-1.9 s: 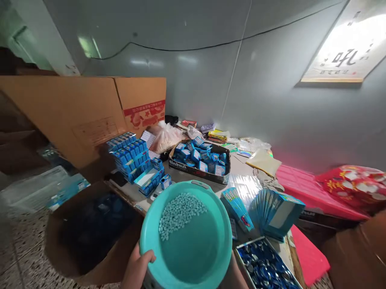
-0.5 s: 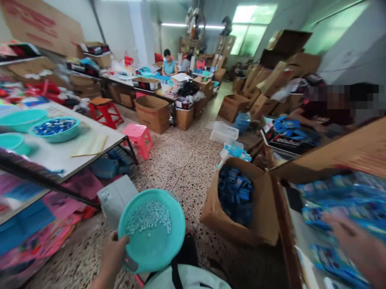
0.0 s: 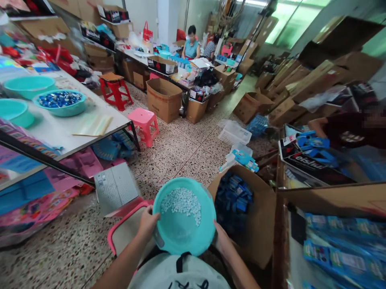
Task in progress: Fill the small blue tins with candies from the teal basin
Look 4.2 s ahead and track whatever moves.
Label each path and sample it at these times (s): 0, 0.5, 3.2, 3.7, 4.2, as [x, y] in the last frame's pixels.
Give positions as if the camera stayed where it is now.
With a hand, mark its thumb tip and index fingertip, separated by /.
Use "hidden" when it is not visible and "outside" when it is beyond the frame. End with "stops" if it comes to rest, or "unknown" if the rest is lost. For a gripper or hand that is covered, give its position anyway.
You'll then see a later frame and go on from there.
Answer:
teal basin of candies: [184, 217] [197, 214] hidden [239, 83] [252, 76]
left hand: [159, 216]/[158, 212] [173, 201]/[171, 202] unknown

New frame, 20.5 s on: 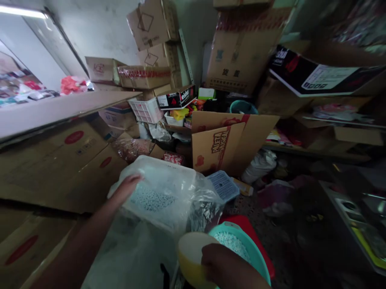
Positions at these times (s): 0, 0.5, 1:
yellow scoop bowl: [197, 258] [158, 231] [110, 237]
clear plastic liner bag: [154, 200] [160, 194] [154, 193]
right hand: [211, 272]/[203, 268] [175, 244]/[174, 250] [131, 252]/[118, 249]

